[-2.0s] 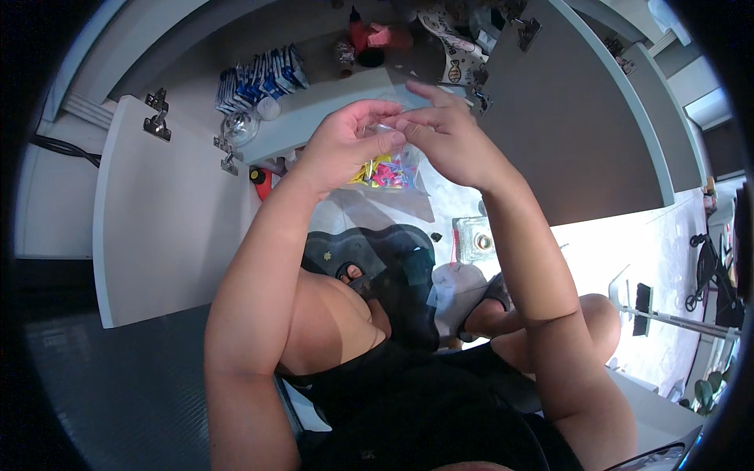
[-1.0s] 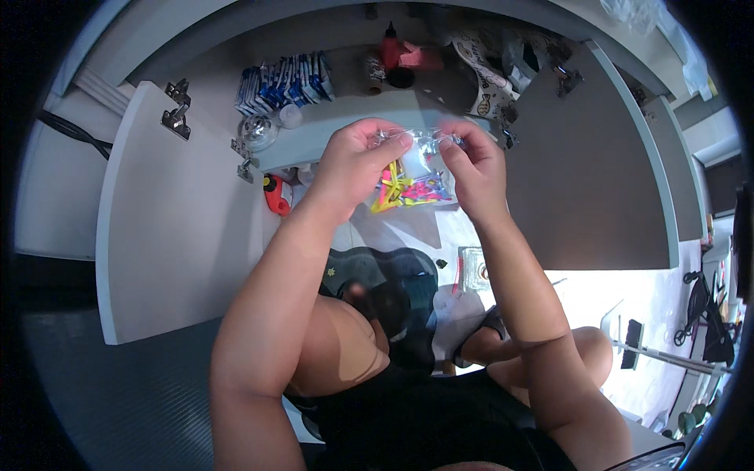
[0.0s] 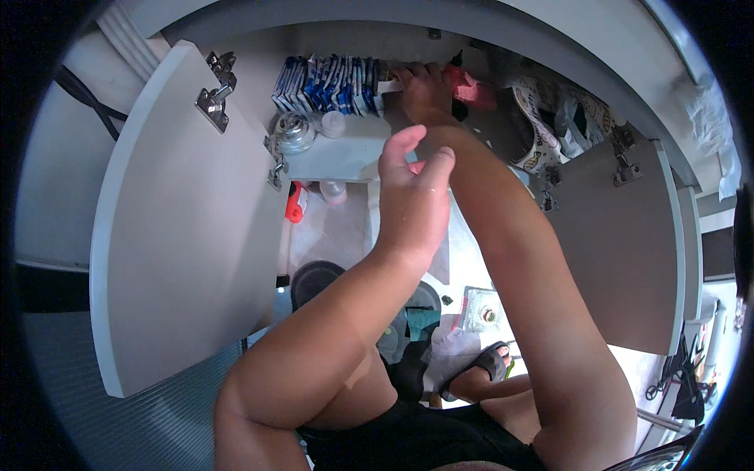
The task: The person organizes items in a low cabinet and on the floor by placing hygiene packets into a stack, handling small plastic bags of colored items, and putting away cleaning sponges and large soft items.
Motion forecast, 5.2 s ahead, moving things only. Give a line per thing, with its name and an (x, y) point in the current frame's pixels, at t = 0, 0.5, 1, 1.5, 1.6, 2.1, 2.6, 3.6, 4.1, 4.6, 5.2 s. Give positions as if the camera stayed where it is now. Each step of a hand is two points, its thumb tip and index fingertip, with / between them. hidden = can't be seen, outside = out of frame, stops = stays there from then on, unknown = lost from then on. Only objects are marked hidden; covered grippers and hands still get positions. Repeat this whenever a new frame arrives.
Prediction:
clear bag of colorful small items: (401, 78) (395, 73) (394, 78) (384, 81) (384, 81) (384, 81) hidden hidden hidden hidden hidden
red-brown sandpaper sheet with green back: hidden hidden hidden hidden hidden (577, 300) (577, 300) (578, 297) (551, 342) (535, 346) (513, 344)
small translucent plastic piece: hidden hidden hidden hidden hidden hidden hidden hidden (487, 320) (454, 323) hidden
left hand: (444, 147)/(419, 130) (448, 155)/(431, 137) (461, 161)/(448, 145) (448, 165)/(440, 150) (461, 166)/(455, 151) (470, 266)/(472, 248) (460, 368)/(472, 349) (413, 316)/(413, 312) (485, 312)/(487, 308) (463, 301)/(463, 293) (463, 314)/(457, 308)
right hand: (399, 87)/(395, 68) (387, 104)/(383, 82) (369, 114)/(377, 93) (369, 129)/(382, 113) (376, 127)/(387, 112) (465, 376)/(470, 374) (543, 387)/(536, 388) (555, 297)/(564, 296) (536, 343)/(535, 339) (523, 344)/(519, 344) (496, 331)/(494, 323)

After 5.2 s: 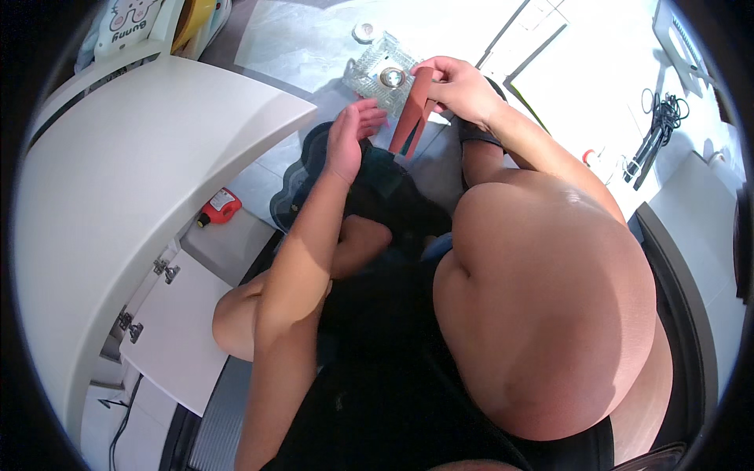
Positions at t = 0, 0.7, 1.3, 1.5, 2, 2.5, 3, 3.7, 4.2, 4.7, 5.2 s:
red-brown sandpaper sheet with green back: (413, 112) (460, 105) (453, 99) (435, 98) (450, 76) (445, 78) (438, 86) (466, 83) (472, 93) (462, 70) (465, 91)
dark green sandpaper pieces: (379, 168) (395, 106) (412, 83) (400, 82) (398, 75) (414, 59) (416, 58) (431, 59) (439, 68) (432, 66) (441, 88)
left hand: (366, 113)/(368, 106) (382, 104)/(377, 100) (406, 76)/(409, 71) (392, 81)/(392, 76) (383, 84)/(391, 78) (392, 79)/(391, 67) (385, 73)/(398, 74) (426, 104)/(427, 61) (419, 120)/(416, 73) (412, 103)/(421, 72) (441, 93)/(433, 85)
right hand: (419, 88)/(412, 78) (440, 64)/(433, 64) (437, 68)/(441, 47) (429, 83)/(445, 48) (454, 59)/(458, 62) (443, 64)/(446, 60) (457, 81)/(451, 81) (474, 61)/(467, 54) (475, 88)/(457, 73) (468, 109)/(457, 72) (469, 92)/(467, 86)

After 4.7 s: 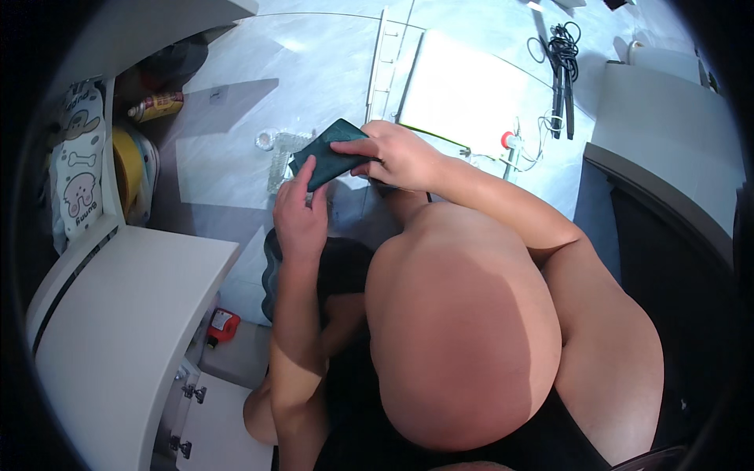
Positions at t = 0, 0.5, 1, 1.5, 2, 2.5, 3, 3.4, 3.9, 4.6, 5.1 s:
red-brown sandpaper sheet with green back: (331, 153) (338, 171) (346, 189) (346, 192) (307, 132) (314, 65) stops
dark green sandpaper pieces: (311, 160) (325, 176) (336, 192) (343, 194) (301, 134) (320, 65) stops
small translucent plastic piece: hidden hidden hidden hidden (316, 222) (316, 222) (340, 210) (340, 205) (328, 149) hidden hidden
left hand: (319, 191)/(313, 162) (333, 174)/(327, 168) (339, 187)/(335, 188) (332, 186)/(330, 185) (271, 186)/(276, 177) (324, 212)/(300, 210) (351, 220)/(341, 213) (343, 214)/(336, 212) (343, 156)/(334, 147) (303, 184)/(303, 183) (301, 183)/(300, 185)
right hand: (361, 175)/(337, 150) (353, 163)/(352, 156) (349, 171)/(350, 166) (344, 181)/(344, 173) (322, 105)/(327, 105) (371, 59)/(377, 46) (405, 108)/(406, 95) (396, 114)/(396, 109) (351, 135)/(353, 125) (306, 175)/(294, 162) (304, 170)/(306, 162)

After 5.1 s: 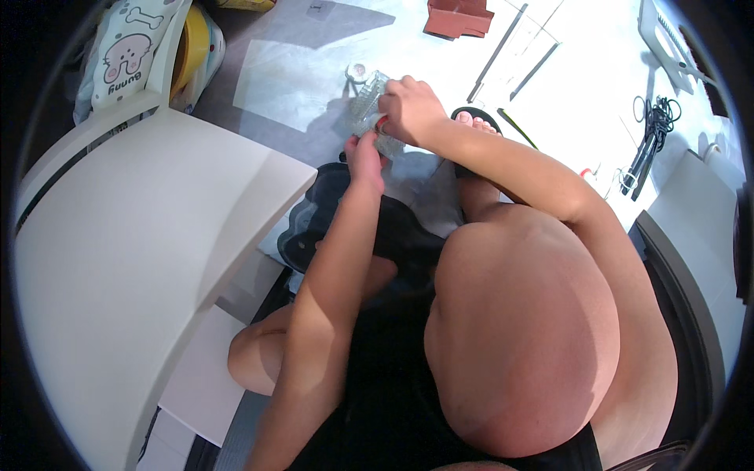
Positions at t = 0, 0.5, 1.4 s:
small stacked tape rolls: (383, 121) (439, 42) (440, 40)
clear textured square tray: (370, 108) (388, 112) (473, 102)
left hand: (374, 128)/(371, 130) (375, 127)/(361, 139) (406, 122)/(388, 120)
right hand: (388, 117)/(392, 109) (461, 46)/(469, 29) (487, 100)/(485, 92)

